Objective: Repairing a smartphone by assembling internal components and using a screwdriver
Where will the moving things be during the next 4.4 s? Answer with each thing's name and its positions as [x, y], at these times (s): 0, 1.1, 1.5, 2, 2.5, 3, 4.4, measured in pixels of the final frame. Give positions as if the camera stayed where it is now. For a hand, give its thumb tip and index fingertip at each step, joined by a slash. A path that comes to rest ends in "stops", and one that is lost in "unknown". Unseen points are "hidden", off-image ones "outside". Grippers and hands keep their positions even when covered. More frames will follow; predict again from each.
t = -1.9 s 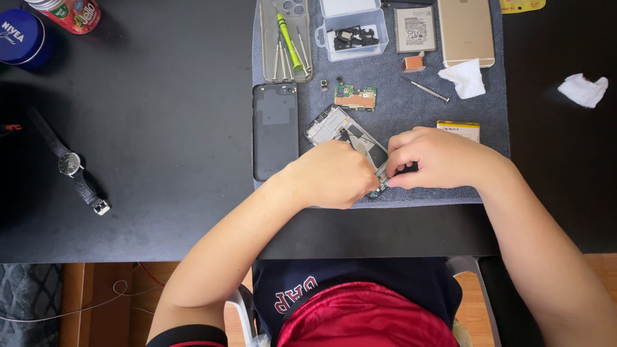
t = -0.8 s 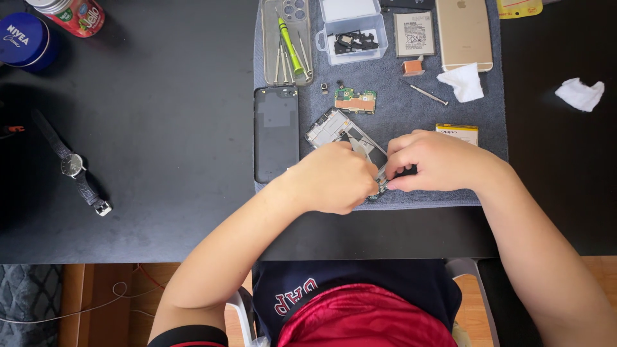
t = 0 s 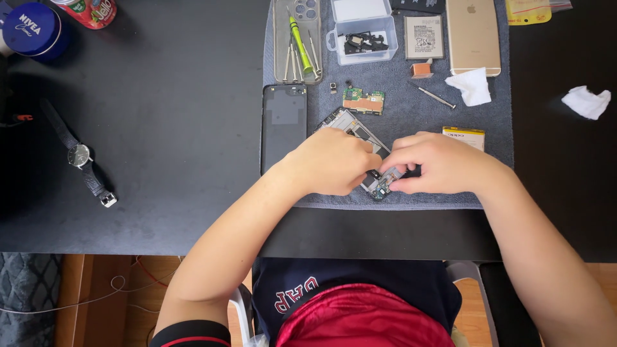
left hand: [360, 171]/[363, 170] [366, 194]/[368, 195] [367, 193]/[372, 197] [365, 189]/[361, 196] [364, 190]/[362, 194] [365, 180]/[365, 183] [363, 181]/[368, 181]
right hand: [394, 187]/[387, 174] [398, 183]/[399, 180] stops

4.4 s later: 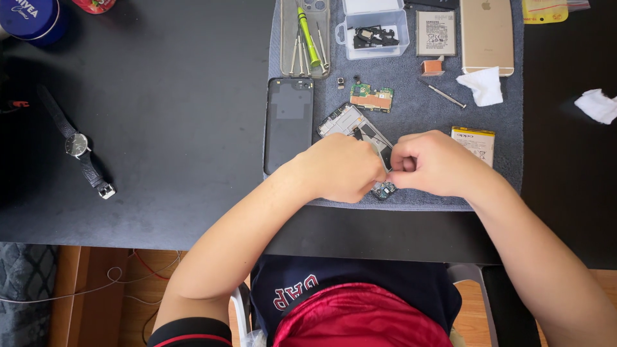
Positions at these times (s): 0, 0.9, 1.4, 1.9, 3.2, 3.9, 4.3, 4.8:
disassembled smartphone chassis: [367, 141] [368, 140] [368, 140] [370, 142] [370, 142] [369, 154] stops
left hand: [369, 179]/[373, 180] [369, 178]/[370, 178] [369, 177]/[373, 177] [371, 178]/[375, 179] [371, 175]/[370, 173] [347, 144]/[343, 142] [342, 156]/[346, 133] [360, 185]/[366, 133]
right hand: [394, 178]/[401, 176] [396, 180]/[400, 178] [395, 179]/[399, 177] [391, 179]/[398, 177] [394, 180]/[398, 177] [428, 129]/[425, 131] [451, 117]/[446, 116] [435, 89]/[433, 83]

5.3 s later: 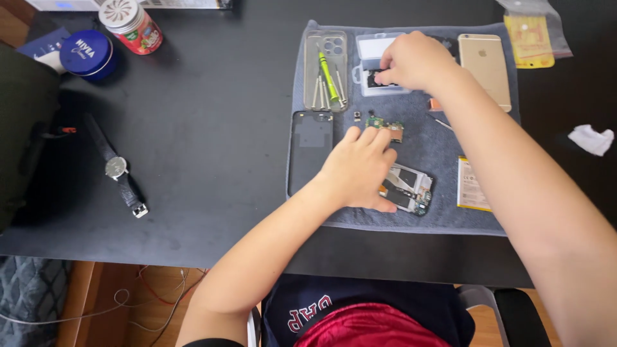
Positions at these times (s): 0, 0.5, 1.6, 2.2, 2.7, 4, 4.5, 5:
black speaker module cover: [379, 78] [386, 47] [421, 152] [411, 151] [379, 111] [413, 146] [431, 194] [425, 195]
left hand: [392, 210]/[381, 159] [395, 209]/[383, 159] [409, 157]/[407, 160] [407, 155]/[403, 158] [371, 118]/[369, 130] [406, 143]/[401, 155] [405, 208]/[415, 167] [398, 211]/[416, 168]
right hand: [376, 80]/[384, 72] [390, 59]/[390, 51] [430, 156]/[423, 148] [422, 143]/[420, 149] [432, 100]/[433, 109] [406, 173]/[424, 122] [432, 219]/[439, 175] [424, 220]/[433, 176]

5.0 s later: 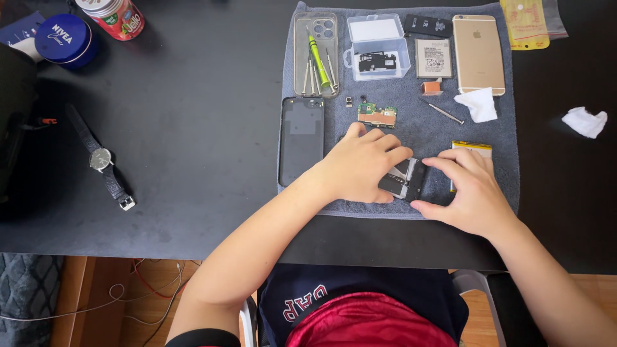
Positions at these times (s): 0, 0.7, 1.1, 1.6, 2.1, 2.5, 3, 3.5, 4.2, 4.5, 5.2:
disassembled smartphone chassis: [393, 177] [392, 179] [392, 180] [392, 180] [393, 180] [393, 177] [394, 176] [391, 175] [387, 174] [390, 175] [367, 176]
left hand: [390, 199]/[407, 155] [390, 198]/[413, 176] [390, 198]/[414, 176] [391, 197]/[412, 176] [390, 194]/[412, 176] [389, 197]/[409, 181] [390, 199]/[414, 185] [388, 199]/[406, 180] [387, 197]/[405, 177] [387, 198]/[414, 174] [367, 61]/[381, 56]
right hand: [416, 207]/[425, 162] [415, 206]/[424, 166] [416, 206]/[423, 167] [416, 204]/[424, 166] [419, 198]/[421, 168] [418, 197]/[421, 182] [411, 199]/[420, 179] [414, 190]/[413, 181] [438, 115]/[441, 110] [441, 116]/[441, 115] [440, 116]/[440, 118]

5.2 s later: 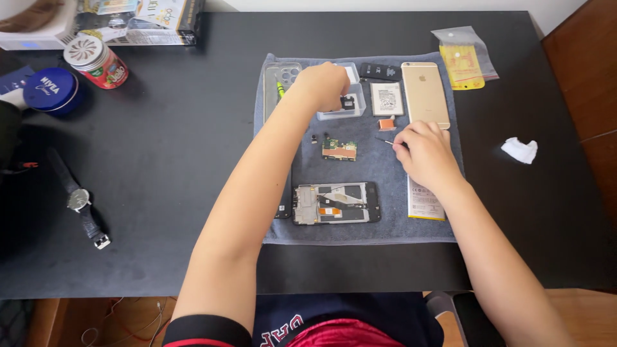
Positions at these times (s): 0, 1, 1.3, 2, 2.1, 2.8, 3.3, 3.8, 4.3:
black motherboard cover plate: [345, 102] [336, 112] [339, 106] [338, 101] [338, 101] hidden hidden hidden hidden
left hand: [329, 101]/[342, 96] [335, 105]/[340, 107] [334, 98]/[341, 103] [330, 94]/[336, 97] [327, 91]/[336, 95] [336, 99]/[340, 107] [339, 108]/[345, 108] [340, 109]/[343, 110] [339, 102]/[339, 104]

